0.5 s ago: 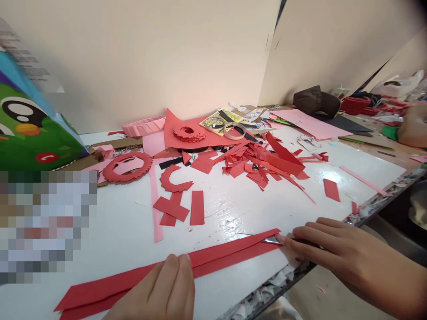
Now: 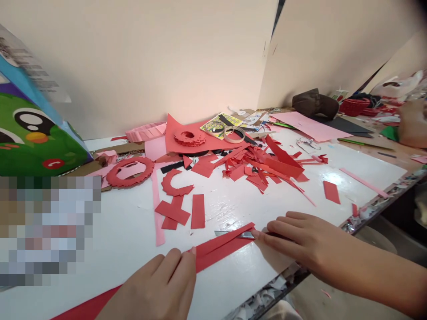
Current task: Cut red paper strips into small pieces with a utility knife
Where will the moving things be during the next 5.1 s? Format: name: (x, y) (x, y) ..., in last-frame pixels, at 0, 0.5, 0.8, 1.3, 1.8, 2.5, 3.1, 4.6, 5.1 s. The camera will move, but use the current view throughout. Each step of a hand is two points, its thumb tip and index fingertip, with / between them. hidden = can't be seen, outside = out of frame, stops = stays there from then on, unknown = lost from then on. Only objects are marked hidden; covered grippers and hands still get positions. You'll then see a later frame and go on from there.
metal utility knife: (268, 236) (283, 220) (285, 198) (289, 202) (294, 207) stops
long red paper strip: hidden hidden (186, 270) (183, 274) (180, 274) (166, 236) (169, 230) (174, 210) (166, 208)
thin red paper sliver: hidden hidden (212, 221) (198, 214) hidden hidden hidden hidden hidden
right hand: (286, 240)/(256, 239) (318, 222)/(284, 220) (303, 205)/(284, 199) (224, 204)/(219, 211) (259, 155)/(258, 148) (224, 139)/(222, 145) (171, 283)/(172, 276) (181, 231)/(194, 242) (181, 227)/(193, 241)

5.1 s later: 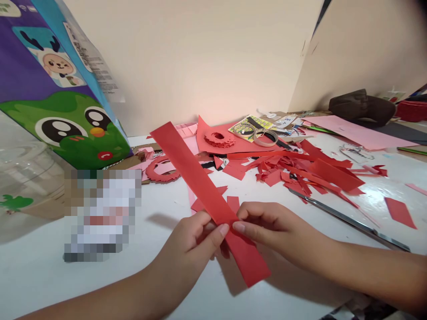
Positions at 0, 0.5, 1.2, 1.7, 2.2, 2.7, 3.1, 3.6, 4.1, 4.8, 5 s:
long red paper strip: (212, 203) (215, 205) (217, 207) (188, 183) (188, 186) (172, 181) (177, 182) (202, 201) (232, 233) (232, 209) (231, 212)
left hand: (230, 220)/(238, 234) (228, 218)/(232, 237) (231, 222)/(236, 237) (216, 207)/(215, 229) (210, 200)/(211, 220) (195, 191)/(201, 210) (199, 192)/(203, 214) (211, 200)/(213, 220) (238, 228)/(238, 248) (231, 228)/(228, 212) (232, 229)/(228, 231)
right hand: (229, 224)/(241, 241) (230, 225)/(237, 241) (229, 226)/(239, 247) (226, 243)/(251, 258) (225, 249)/(250, 260) (234, 211)/(247, 248) (229, 210)/(253, 234) (242, 205)/(236, 206) (245, 235)/(240, 239) (237, 222)/(232, 226) (238, 224)/(234, 229)

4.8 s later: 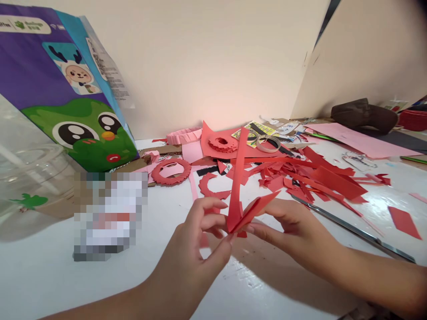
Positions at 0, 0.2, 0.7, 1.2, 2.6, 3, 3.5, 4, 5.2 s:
long red paper strip: (237, 213) (237, 215) (241, 201) (242, 201) (223, 206) (217, 214) (214, 205) (208, 206) (215, 207)
left hand: (237, 232)/(233, 216) (237, 232)/(234, 235) (241, 233)/(231, 226) (238, 229)/(229, 224) (230, 218)/(231, 234) (221, 206)/(225, 225) (216, 201)/(218, 232) (211, 200)/(222, 228) (211, 199)/(218, 245)
right hand: (242, 226)/(237, 229) (243, 227)/(240, 232) (240, 227)/(240, 230) (240, 224)/(241, 214) (236, 258)/(254, 272) (242, 266)/(268, 270) (235, 243)/(248, 259) (250, 196)/(261, 217) (258, 198)/(278, 228)

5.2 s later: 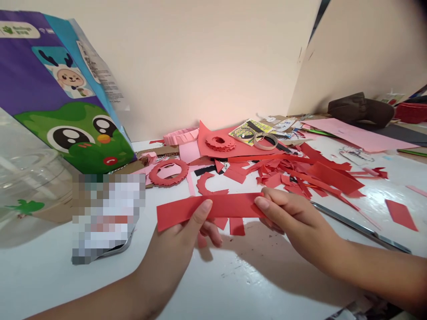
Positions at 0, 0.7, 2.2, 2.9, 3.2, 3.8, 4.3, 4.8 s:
long red paper strip: (211, 207) (240, 235) (240, 205) (267, 230) (261, 222) (245, 216) (236, 211) (233, 210)
left hand: (207, 200)/(216, 245) (236, 230)/(241, 241) (231, 229)/(229, 242) (232, 241)/(236, 251) (230, 235)/(228, 257) (223, 223)/(231, 235) (216, 208)/(220, 226) (219, 203)/(225, 217)
right hand: (253, 197)/(274, 226) (237, 224)/(241, 229) (234, 227)/(237, 234) (240, 243)/(237, 254) (238, 246)/(236, 258) (247, 217)/(253, 215) (244, 204)/(239, 200) (244, 202)/(249, 216)

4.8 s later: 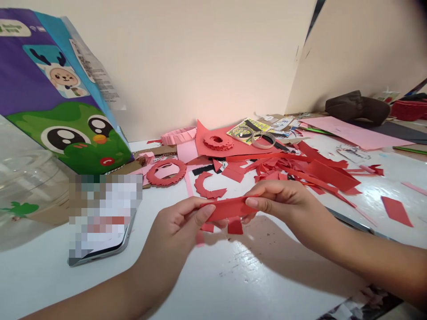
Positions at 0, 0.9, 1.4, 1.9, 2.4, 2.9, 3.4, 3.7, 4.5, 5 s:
metal utility knife: (346, 220) (346, 220) (346, 220) (346, 220) (346, 220) (347, 216) (273, 261) (274, 262) (272, 264) (284, 244)
long red paper strip: (230, 209) (228, 201) (229, 198) (229, 220) (228, 273) (241, 282) (240, 298) (247, 299) (244, 284) (244, 280)
left hand: (216, 202)/(222, 217) (210, 198)/(220, 207) (197, 190)/(211, 185) (220, 213)/(226, 201) (221, 236)/(234, 246) (225, 235)/(231, 257) (233, 253)/(245, 257) (243, 277)/(252, 285) (246, 314)/(252, 289) (245, 302)/(248, 292)
right hand: (241, 201)/(247, 215) (241, 199)/(249, 213) (257, 201)/(264, 214) (263, 251)/(256, 253) (280, 294)/(267, 276) (351, 220)/(345, 226) (298, 272)/(274, 269) (299, 281)/(255, 260) (288, 279)/(256, 260) (311, 258)/(276, 240)

